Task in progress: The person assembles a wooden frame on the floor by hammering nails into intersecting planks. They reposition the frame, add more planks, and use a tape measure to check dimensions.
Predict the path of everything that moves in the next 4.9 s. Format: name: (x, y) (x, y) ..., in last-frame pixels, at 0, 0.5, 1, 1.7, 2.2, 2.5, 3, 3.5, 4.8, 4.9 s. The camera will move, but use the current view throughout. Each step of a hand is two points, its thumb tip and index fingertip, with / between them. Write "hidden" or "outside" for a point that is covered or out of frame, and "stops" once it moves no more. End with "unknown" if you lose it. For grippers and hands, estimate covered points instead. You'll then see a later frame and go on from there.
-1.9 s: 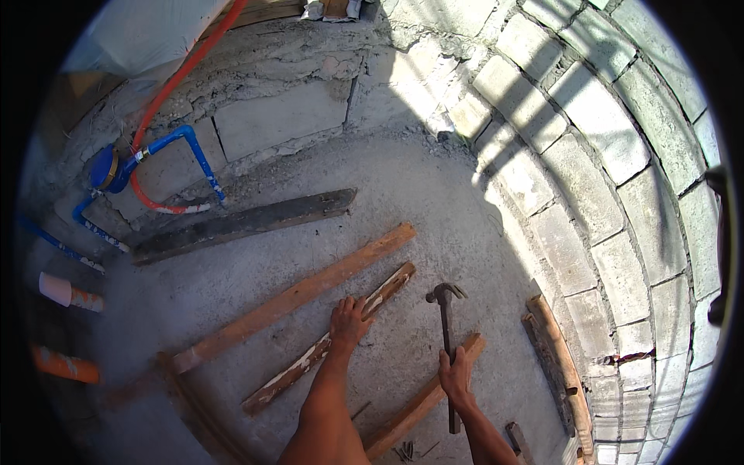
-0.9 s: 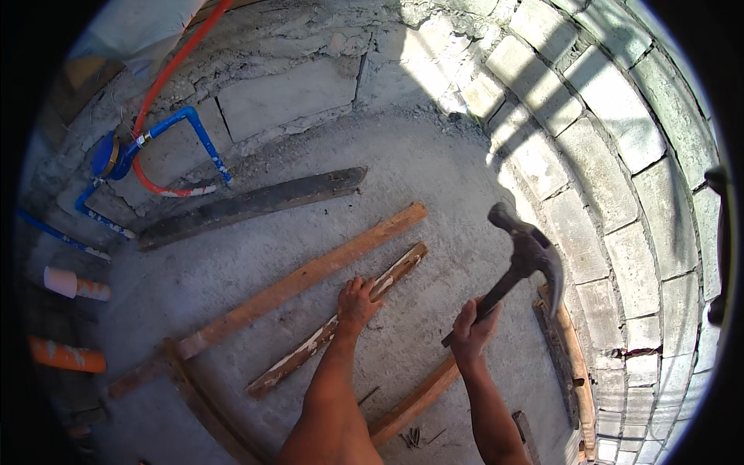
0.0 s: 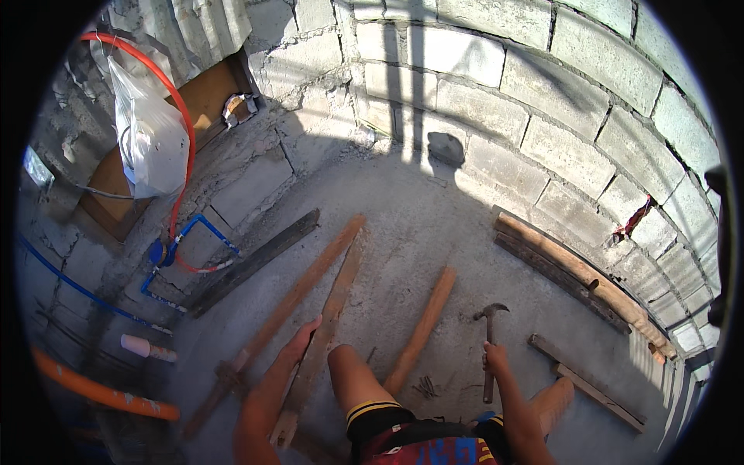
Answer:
claw hammer: (489, 337) (495, 344) (492, 333) (494, 338) (496, 335) (494, 340) (496, 342) (496, 343) (475, 350) (479, 347)
wooden plank with white paint patches: (325, 325) (351, 275) (366, 303) stops
metal nail: hidden hidden hidden hidden hidden hidden hidden (432, 368) (454, 336) (455, 333)
left hand: (320, 317)/(332, 331) (361, 290)/(350, 264) (391, 324)/(394, 313) (416, 397)/(417, 393) (424, 382)/(427, 379) (419, 380)/(424, 377) (420, 392)/(424, 388) (439, 372)/(436, 369) (452, 344)/(450, 341) (453, 344)/(450, 341)
right hand: (486, 342)/(486, 351) (493, 344)/(491, 348) (491, 345)/(497, 341) (493, 348)/(502, 339) (494, 347)/(502, 340) (491, 351)/(499, 346) (492, 352)/(497, 347) (493, 350)/(492, 351) (474, 364)/(482, 363) (476, 363)/(484, 362)

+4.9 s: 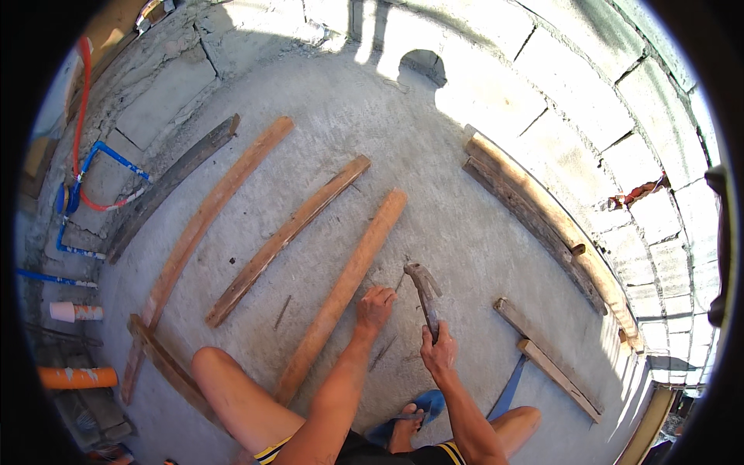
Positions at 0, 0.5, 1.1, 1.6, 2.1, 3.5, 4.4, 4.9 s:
claw hammer: (429, 308) (429, 314) (452, 322) (429, 309) (463, 328) (463, 322) (431, 331) (199, 316)
metal nail: (399, 282) (399, 285) (397, 280) (396, 280) (409, 287) (190, 301) (224, 288) (226, 286)
left hand: (395, 298)/(392, 293) (396, 298)/(391, 294) (393, 294)/(384, 290) (392, 294)/(386, 291) (392, 297)/(389, 290) (210, 308)/(196, 301) (224, 289)/(225, 288) (226, 287)/(223, 287)
right hand: (424, 330)/(434, 329) (425, 331)/(435, 333) (437, 340)/(445, 345) (420, 328)/(431, 330) (460, 330)/(460, 340) (457, 319)/(456, 327) (422, 347)/(428, 348) (214, 361)/(213, 316)

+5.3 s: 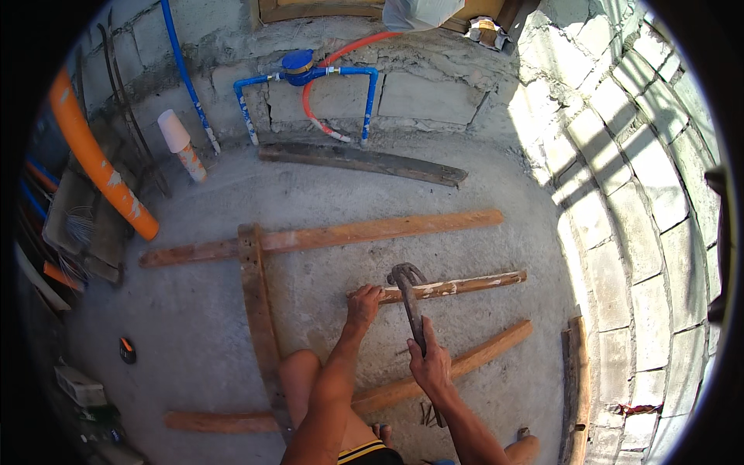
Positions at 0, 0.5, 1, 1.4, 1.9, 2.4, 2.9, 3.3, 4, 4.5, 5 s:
claw hammer: (414, 314) (423, 313) (453, 309) (434, 314) (422, 305) (437, 296) (416, 362) (555, 292) (402, 321) (424, 297) (444, 326)
left hand: (380, 293)/(379, 289) (380, 292)/(379, 289) (379, 295)/(380, 291) (381, 299)/(380, 285) (364, 311)/(360, 285) (366, 314)/(362, 289) (364, 308)/(361, 282) (346, 279)/(338, 268) (350, 285)/(343, 266) stops
right hand: (411, 346)/(427, 319) (416, 346)/(436, 315) (431, 344)/(456, 317) (427, 352)/(450, 323) (420, 335)/(439, 311) (433, 327)/(452, 304) (420, 379)/(432, 358) (477, 333)/(510, 301) (412, 345)/(425, 324) (418, 326)/(436, 305) (421, 349)/(436, 332)

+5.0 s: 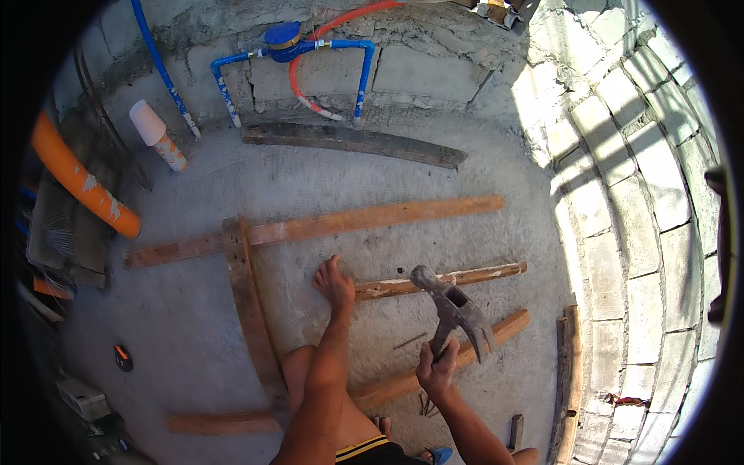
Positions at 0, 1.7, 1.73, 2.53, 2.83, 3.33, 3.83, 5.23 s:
claw hammer: (446, 328) (560, 287) (559, 282) (557, 262) (565, 274) stops
wooden plank with white paint patches: (430, 282) (469, 291) (466, 291) (468, 294) (464, 294) (462, 288) (459, 288) (453, 277)
long reddish wooden plank: (367, 396) (367, 396) (367, 396) (367, 396) (364, 384) (353, 390) (367, 384) (396, 387)
left hand: (341, 277)/(335, 257) (455, 344)/(444, 331) (460, 338)/(448, 327) (484, 382)/(454, 378) (479, 378)/(453, 373) (480, 365)/(457, 364) (476, 364)/(453, 360) (471, 364)/(452, 368)
right hand: (422, 349)/(438, 333) (563, 304)/(569, 295) (562, 298)/(568, 288) (548, 270)/(553, 251) (499, 343)/(487, 326) (503, 339)/(491, 327) (498, 339)/(485, 323) (477, 201)/(464, 186)

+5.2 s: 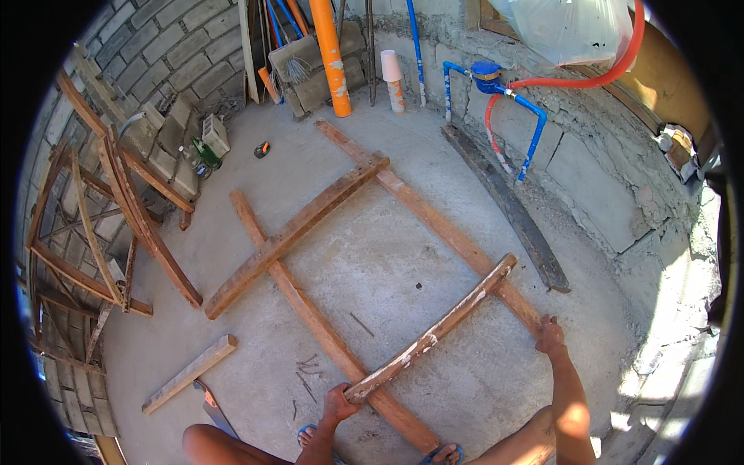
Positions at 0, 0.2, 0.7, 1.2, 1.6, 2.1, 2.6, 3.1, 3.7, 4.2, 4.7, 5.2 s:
claw hammer: outside outside outside outside outside outside outside outside (513, 461) (557, 382) hidden hidden
wooden plank with white paint patches: (436, 334) (432, 334) (422, 343) (422, 343) (424, 338) (426, 341) stops
left hand: (362, 405)/(354, 388) (363, 402)/(351, 382) (331, 362)/(319, 350) (338, 375)/(337, 375) (357, 380)/(358, 385) (362, 386)/(362, 386) (364, 387)/(365, 390) (306, 353)/(294, 351) (225, 423)/(224, 430) (251, 397)/(238, 389) (236, 392)/(237, 394) (218, 395)/(227, 391)
right hand: (543, 345)/(548, 322) (542, 343)/(547, 315) (455, 436)/(459, 443) (433, 425)/(426, 445) (428, 422)/(433, 442) (431, 424)/(433, 440) (431, 449)/(446, 444) outside (514, 459)/(520, 459) (559, 383)/(561, 382) (431, 377)/(442, 365) (368, 380)/(375, 362)

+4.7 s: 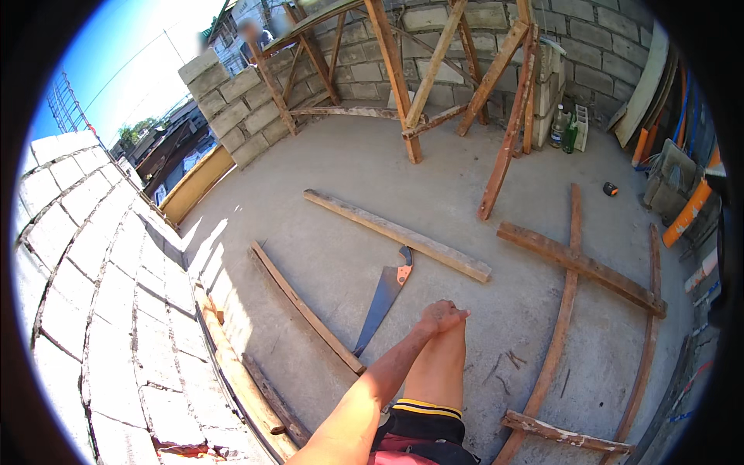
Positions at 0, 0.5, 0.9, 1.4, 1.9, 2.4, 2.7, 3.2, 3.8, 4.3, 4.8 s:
left hand: (467, 316)/(453, 311) (460, 302)/(460, 306) (433, 371)/(449, 384) (390, 388)/(392, 389) (427, 353)/(429, 349) (440, 348)/(442, 339) (448, 329)/(438, 316) (480, 303)/(469, 305) (567, 425)/(561, 409) (515, 436)/(523, 427) (383, 373)/(377, 368)
right hand: (538, 455)/(546, 456) (514, 411)/(528, 407) (514, 417)/(531, 410) (497, 453)/(515, 448) unknown

